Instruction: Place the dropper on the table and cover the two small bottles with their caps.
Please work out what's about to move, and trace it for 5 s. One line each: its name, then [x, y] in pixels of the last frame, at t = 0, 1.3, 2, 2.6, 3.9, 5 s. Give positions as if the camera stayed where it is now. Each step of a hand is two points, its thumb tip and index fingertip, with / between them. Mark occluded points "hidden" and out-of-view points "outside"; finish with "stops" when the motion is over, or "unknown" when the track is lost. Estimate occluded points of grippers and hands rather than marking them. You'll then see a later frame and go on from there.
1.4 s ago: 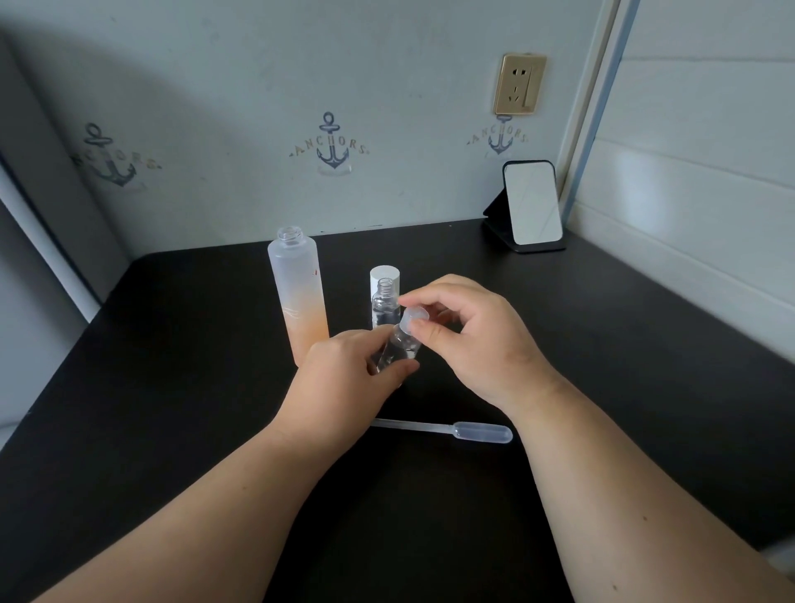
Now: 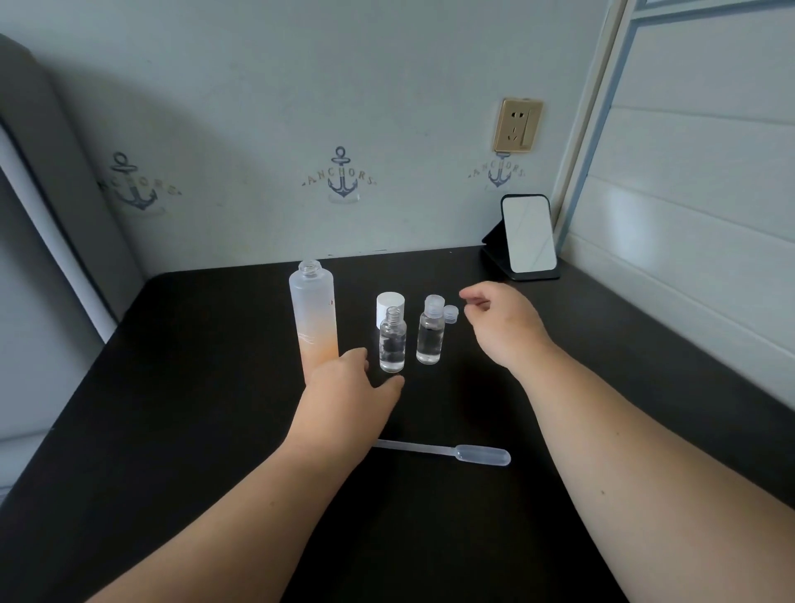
small clear bottle: [393, 344] [397, 369] [412, 375] stops
small translucent cap: [450, 313] [443, 323] [424, 344] stops
left hand: [395, 366]/[366, 346] [412, 385]/[387, 362] [424, 390]/[411, 362] [427, 394]/[418, 378] stops
right hand: [470, 301]/[459, 292] [442, 318]/[439, 304] [433, 345]/[417, 322] [425, 352]/[425, 325] [426, 346]/[422, 322] [428, 347]/[418, 327]

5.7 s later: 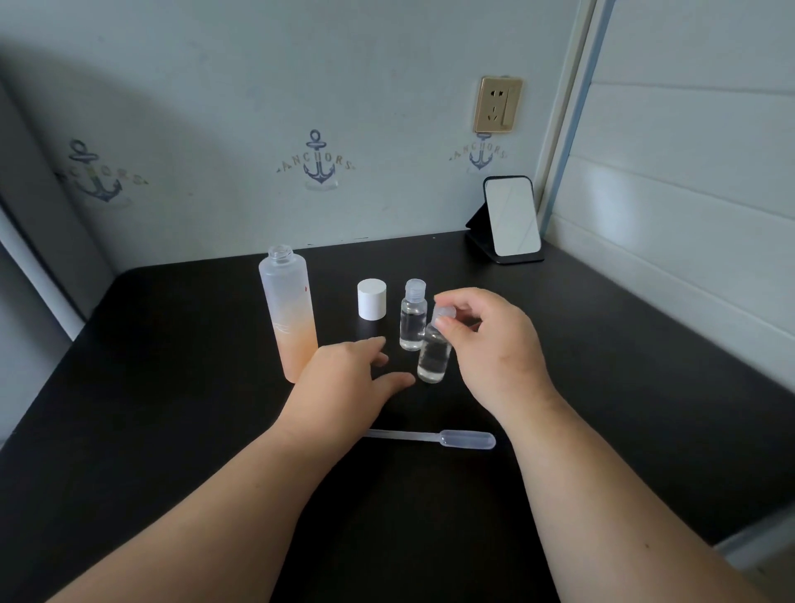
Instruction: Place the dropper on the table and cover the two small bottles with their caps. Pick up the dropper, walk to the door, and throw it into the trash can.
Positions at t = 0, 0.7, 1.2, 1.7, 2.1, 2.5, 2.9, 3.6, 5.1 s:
small clear bottle: [435, 353] [446, 323] stops
small translucent cap: [443, 316] [451, 290] stops
clear plastic dropper: [425, 436] [425, 436] [402, 432] [412, 406] [426, 370] [424, 358] [501, 325] outside hidden
left hand: [410, 367]/[382, 321] [369, 346]/[364, 319] [374, 341]/[374, 355] [306, 371]/[311, 383] [323, 375]/[332, 381] [329, 358]/[347, 354] [351, 292]/[380, 302] outside unknown
right hand: [443, 316]/[434, 297] [457, 293]/[457, 272] [398, 419]/[407, 404] [429, 421]/[438, 428] [444, 388]/[427, 397] [441, 372]/[428, 380] [524, 333]/[513, 333] outside unknown

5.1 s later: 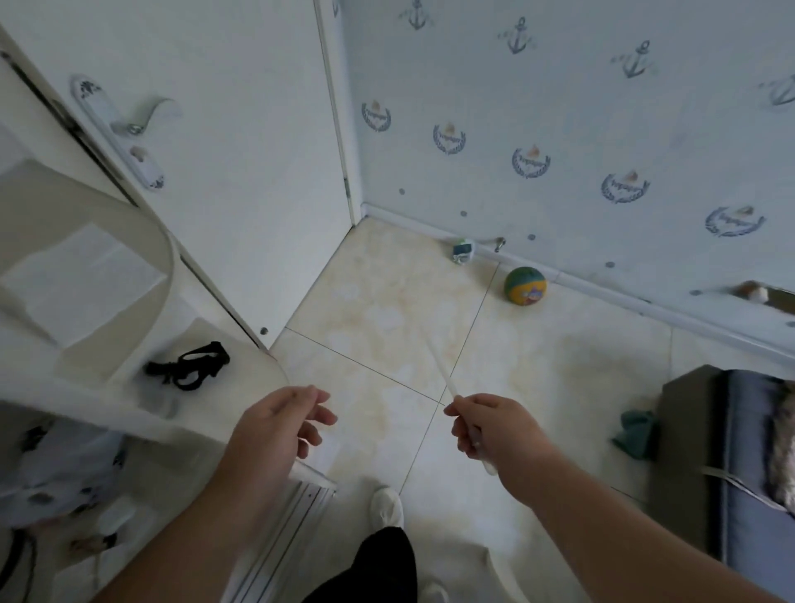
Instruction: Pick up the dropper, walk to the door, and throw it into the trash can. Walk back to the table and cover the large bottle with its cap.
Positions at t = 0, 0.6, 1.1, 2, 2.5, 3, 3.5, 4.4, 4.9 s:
clear plastic dropper: [455, 393] [426, 246] [376, 173] [186, 165] [84, 215] [86, 278] [100, 228] hidden hidden
left hand: [306, 390]/[327, 399] [306, 276]/[324, 276] [288, 227]/[304, 227] [175, 239]/[186, 219] [216, 294]/[222, 283] [231, 305]/[232, 295] [289, 306]/[282, 298] [589, 531]/[567, 513] outside
right hand: [455, 403]/[446, 420] [425, 258]/[420, 268] [378, 188]/[379, 196] [203, 178]/[213, 188] [95, 220]/[103, 225] [84, 275]/[73, 286] [151, 250]/[158, 253] [391, 448]/[402, 441] outside

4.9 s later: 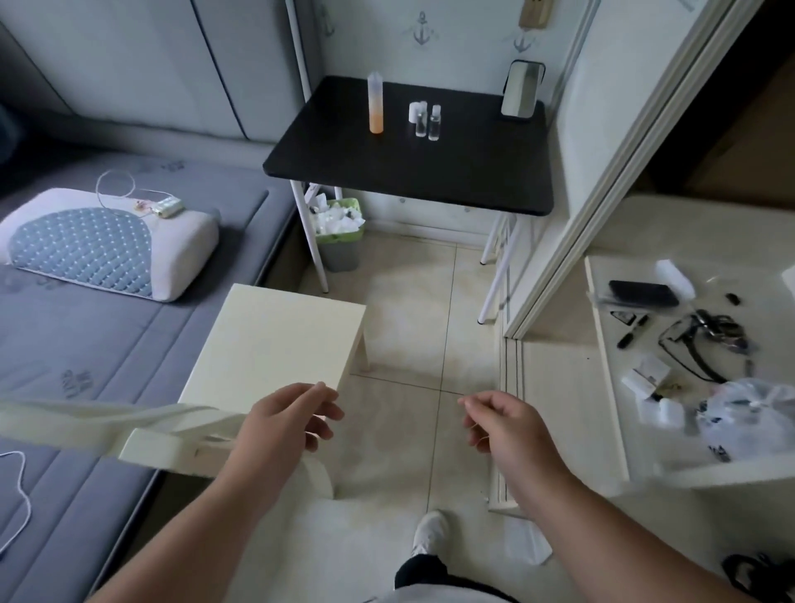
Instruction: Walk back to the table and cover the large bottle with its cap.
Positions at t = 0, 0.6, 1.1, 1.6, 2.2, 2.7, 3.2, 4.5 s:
large frosted orange bottle: [375, 103] [375, 103] [375, 103] [375, 103] [375, 103] [375, 103] [376, 102] [396, 91]
white cylindrical cap: [414, 112] [414, 112] [414, 112] [414, 112] [414, 112] [414, 109] [416, 123] [402, 69]
left hand: [319, 389]/[337, 401] [326, 255]/[342, 264] [345, 201]/[355, 201] [370, 136]/[379, 137] [363, 99]/[368, 102] [375, 111]/[364, 100] [383, 102]/[378, 94] [405, 89]/[397, 88]
right hand: [465, 401]/[459, 410] [452, 276]/[447, 279] [455, 219]/[450, 219] [463, 141]/[457, 141] [448, 87]/[443, 83] [417, 89]/[418, 88] [415, 107]/[413, 104] [392, 40]/[391, 43]

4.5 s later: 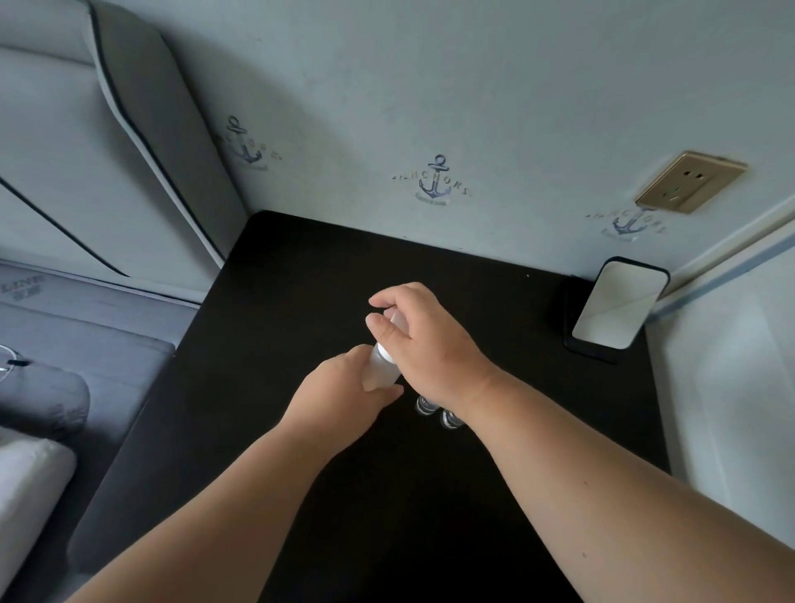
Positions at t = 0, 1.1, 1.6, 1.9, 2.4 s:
white cylindrical cap: [393, 336] [404, 344] [412, 347] [403, 344] [380, 340]
right hand: [370, 317]/[368, 302] [400, 354]/[387, 317] [401, 350]/[404, 317] [407, 348]/[416, 307] [495, 365]/[495, 351]

